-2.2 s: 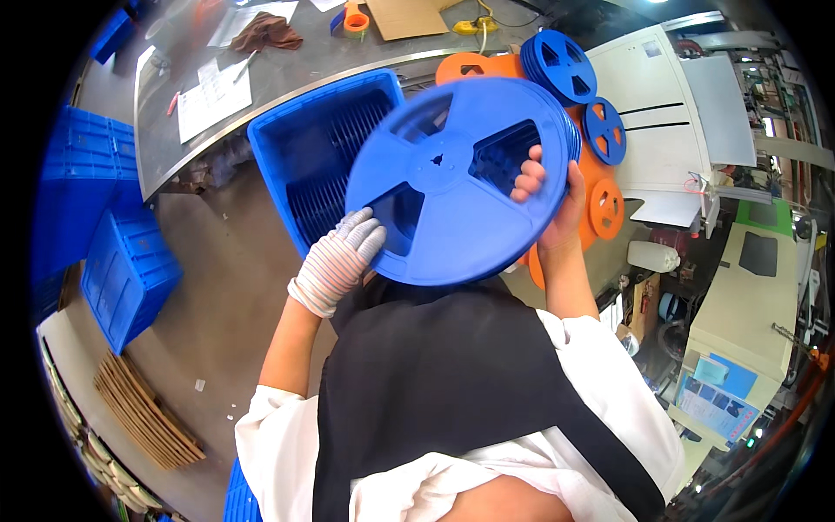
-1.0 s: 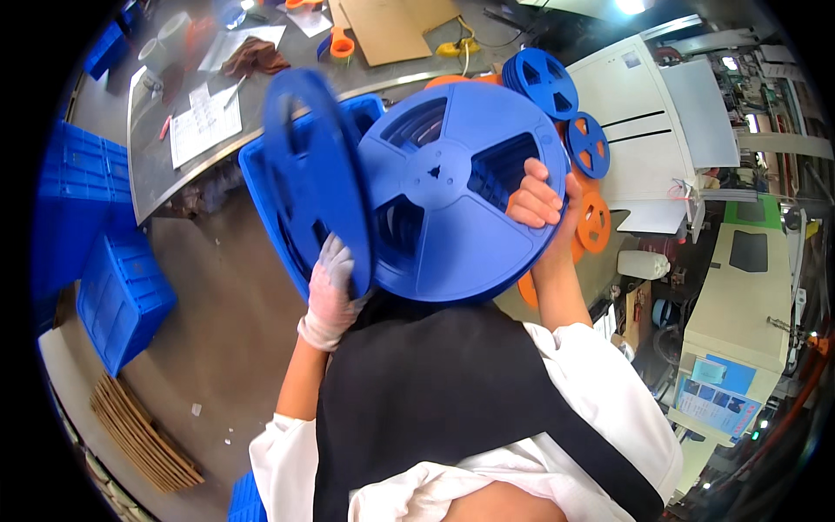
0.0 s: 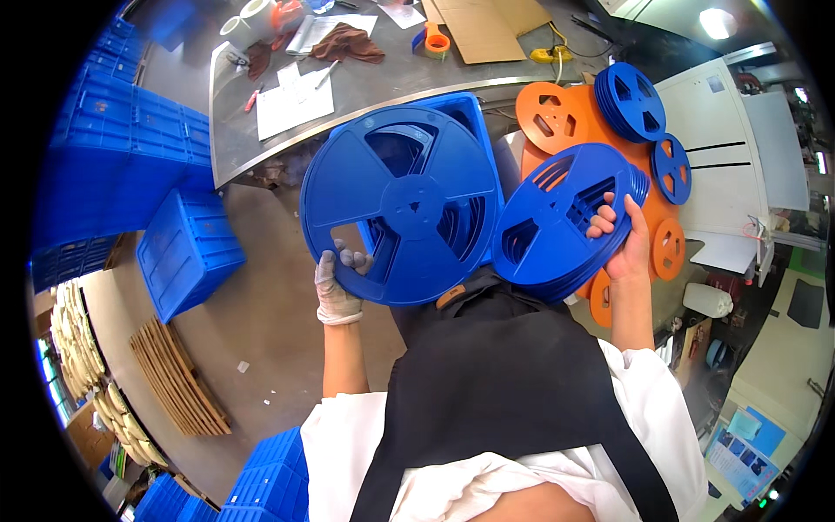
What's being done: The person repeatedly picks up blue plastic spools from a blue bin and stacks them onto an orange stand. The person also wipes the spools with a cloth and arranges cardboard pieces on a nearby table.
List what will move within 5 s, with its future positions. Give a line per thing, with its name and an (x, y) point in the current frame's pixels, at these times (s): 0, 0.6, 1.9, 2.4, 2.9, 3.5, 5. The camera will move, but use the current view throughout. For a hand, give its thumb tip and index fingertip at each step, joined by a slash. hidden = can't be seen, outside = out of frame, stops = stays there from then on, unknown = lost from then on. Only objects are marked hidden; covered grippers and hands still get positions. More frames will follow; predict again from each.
stack of blue spools: (569, 222) (572, 201) (560, 222) (560, 228) (580, 218) (606, 225) (610, 222)
small bunch of blue spools: (402, 206) (360, 234) (451, 228) (369, 227) (393, 209) (409, 174) (411, 176)
left hand: (327, 251)/(338, 243) (369, 247)/(362, 243) (417, 258)/(424, 249) (302, 283)/(313, 268) (338, 239)/(350, 230) (403, 172)/(403, 171) (400, 179)/(400, 174)
right hand: (628, 195)/(610, 195) (664, 228)/(643, 220) (599, 184)/(577, 181) (610, 202)/(591, 197) (628, 203)/(608, 195) (644, 222)/(627, 212) (645, 225)/(627, 217)

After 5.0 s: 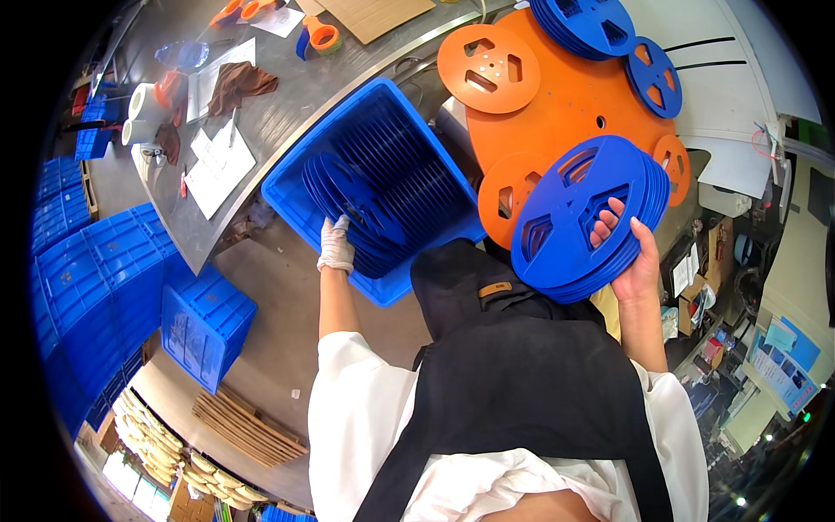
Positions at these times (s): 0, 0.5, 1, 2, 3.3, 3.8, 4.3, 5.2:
stack of blue spools: (590, 218) hidden hidden (583, 215) (522, 253) (521, 236) (464, 250) (531, 244)
small bunch of blue spools: hidden hidden hidden hidden (391, 240) (334, 279) (277, 317) (355, 314)
left hand: (344, 215)/(343, 207) (349, 211)/(348, 202) (345, 216)/(341, 208) (348, 208)/(339, 206) (399, 344)/(392, 324) (332, 370)/(327, 349) (374, 345)/(351, 345) (315, 351)/(330, 336)

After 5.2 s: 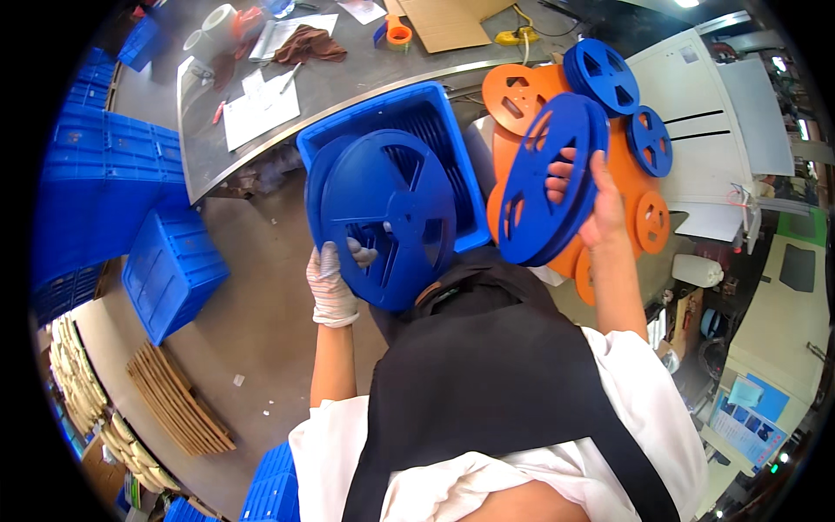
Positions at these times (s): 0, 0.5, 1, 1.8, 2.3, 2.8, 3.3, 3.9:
stack of blue spools: (552, 179) (550, 190) (536, 177) (516, 198) (533, 186) (549, 186) (532, 149) (502, 158)
small bunch of blue spools: (382, 219) (352, 226) (326, 244) (417, 193) (377, 211) (345, 219) (336, 224) (336, 237)
left hand: (329, 243)/(345, 239) (278, 280)/(292, 263) (364, 276)/(353, 256) (446, 301)/(448, 261) (357, 261)/(362, 246) (292, 289)/(298, 277) (297, 285)/(301, 268) (326, 247)/(322, 232)
right hand: (603, 153)/(566, 153) (629, 178)/(592, 170) (656, 209)/(627, 189) (591, 128)/(528, 126) (577, 144)/(545, 149) (604, 169)/(575, 171) (630, 189)/(612, 180) (613, 183)/(587, 175)

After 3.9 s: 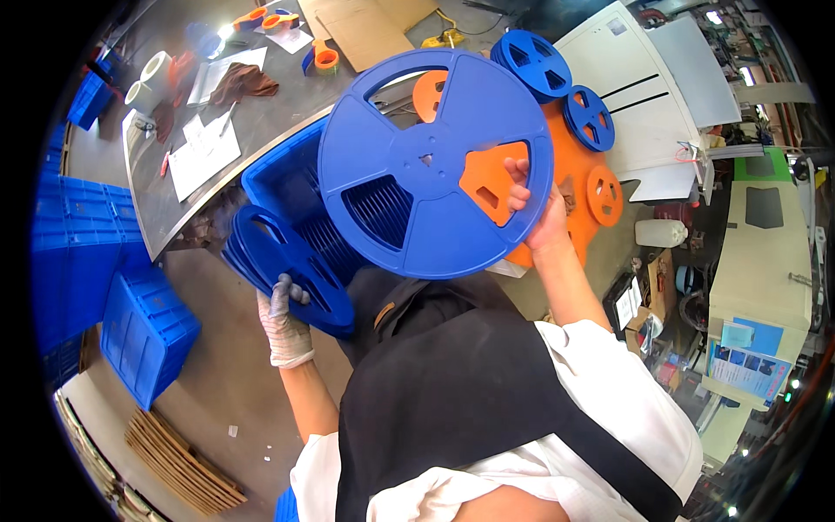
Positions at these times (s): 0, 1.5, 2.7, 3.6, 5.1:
stack of blue spools: (434, 163) (420, 202) (417, 231) (417, 177) (321, 263)
small bunch of blue spools: (288, 270) (414, 201) (408, 233) (329, 276) (319, 270)
small brown cloth: hidden (545, 215) (492, 200) (547, 169) (547, 169)
left hand: (281, 282)/(275, 268) (384, 218)/(375, 220) (341, 300)/(344, 289) (306, 283)/(302, 262) (271, 358)/(277, 336)
right hand: (549, 165)/(521, 163) (549, 196)/(553, 194) (517, 189)/(516, 181) (527, 183)/(499, 174) (415, 186)/(368, 206)

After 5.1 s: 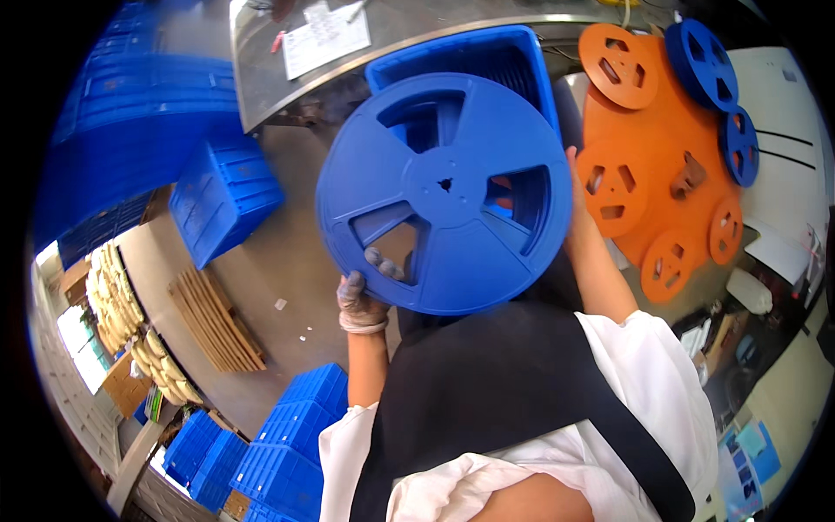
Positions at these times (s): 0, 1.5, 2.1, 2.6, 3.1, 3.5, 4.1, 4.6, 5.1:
small bunch of blue spools: (441, 198) (444, 111) (456, 100) (442, 102) (439, 114) (439, 115) (430, 106) (425, 118) (423, 127)
left hand: (353, 277)/(367, 255) (452, 115)/(449, 115) (454, 111)/(455, 105) (438, 113)/(440, 107) (434, 123)/(432, 117) (439, 122)/(437, 117) (426, 116)/(425, 109) (432, 133)/(430, 128) (435, 147)/(431, 137)
right hand: (577, 145)/(514, 145) (573, 230)/(567, 234) (579, 232)/(573, 235) (574, 231)/(568, 235) (572, 234)/(566, 237) (570, 230)/(564, 234) (564, 228)/(559, 230) (473, 127)/(473, 120) (437, 102)/(443, 94)

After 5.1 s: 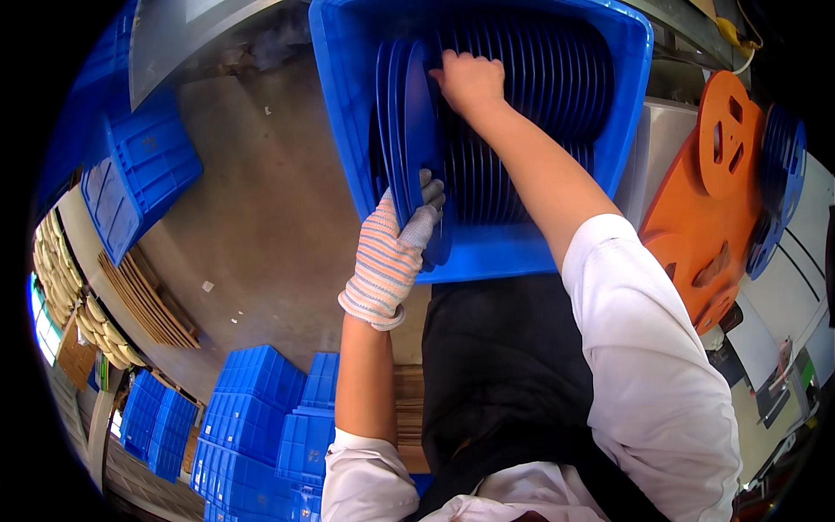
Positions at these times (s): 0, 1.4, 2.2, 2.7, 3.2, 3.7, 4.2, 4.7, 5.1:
small bunch of blue spools: (412, 150) (428, 105) (457, 109) hidden hidden hidden hidden hidden hidden
stack of blue spools: (780, 157) (780, 157) (780, 157) (780, 157) (774, 162) (786, 251) (657, 452) (604, 468) (609, 452)
left hand: (432, 207)/(425, 173) (443, 123)/(424, 103) (477, 134)/(440, 111) (496, 289)/(478, 267) (512, 308)/(500, 291) (510, 305)/(499, 283) (628, 507)/(674, 509) (512, 493)/(527, 492) (488, 444)/(484, 414)
right hand: (440, 74)/(454, 62) (549, 223)/(555, 221) (574, 267)/(577, 257) (780, 170)/(798, 178) (746, 145)/(758, 145) (803, 318)/(800, 298) (717, 485)/(709, 476) outside/(663, 517) (680, 521)/(670, 505)

